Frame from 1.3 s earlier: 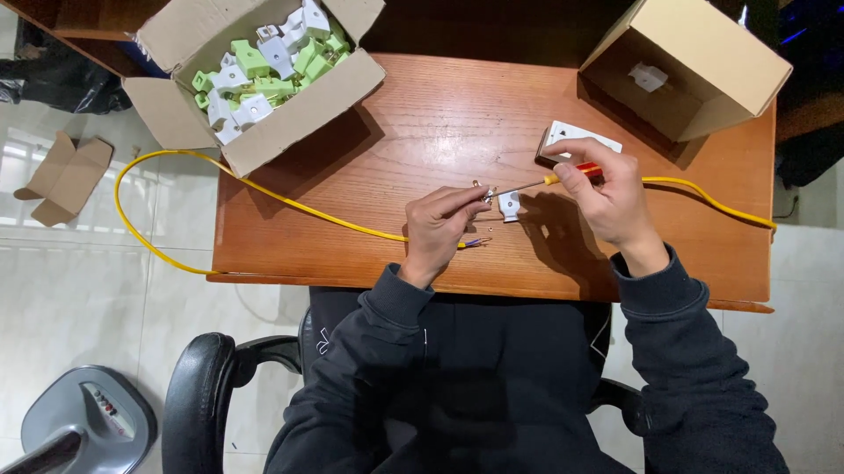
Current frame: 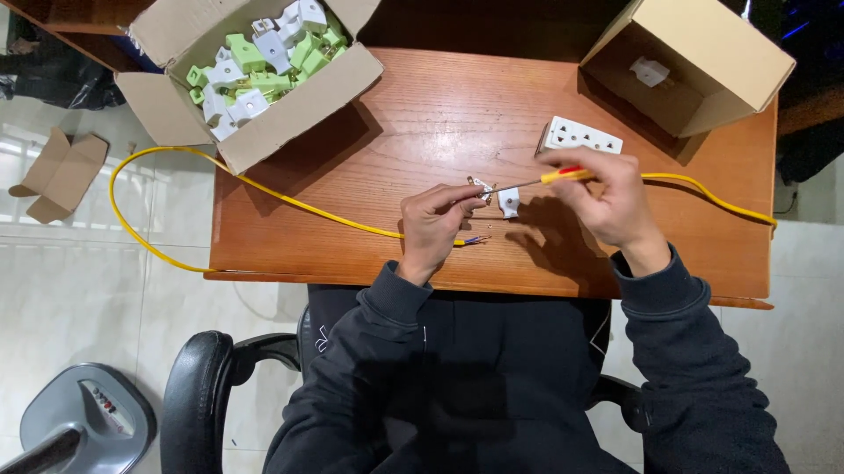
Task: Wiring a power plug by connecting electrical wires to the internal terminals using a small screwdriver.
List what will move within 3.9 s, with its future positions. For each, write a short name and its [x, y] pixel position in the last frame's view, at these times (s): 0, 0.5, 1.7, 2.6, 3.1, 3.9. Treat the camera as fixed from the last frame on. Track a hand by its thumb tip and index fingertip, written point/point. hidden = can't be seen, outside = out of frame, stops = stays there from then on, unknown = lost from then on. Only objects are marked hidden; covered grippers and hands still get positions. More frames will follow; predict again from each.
small metal plug pin terminal: [485, 192] [486, 192] [498, 199] [497, 199] [509, 198] [508, 203]
left hand: [484, 199]/[482, 187] [490, 200]/[485, 185] [498, 213]/[492, 185] [498, 208]/[491, 193] [473, 263]/[468, 235] [476, 230]/[482, 215]
right hand: [544, 179]/[535, 154] [549, 167]/[538, 147] [500, 199]/[503, 201] [500, 199]/[501, 195] [517, 192]/[516, 184] [513, 198]/[513, 189]

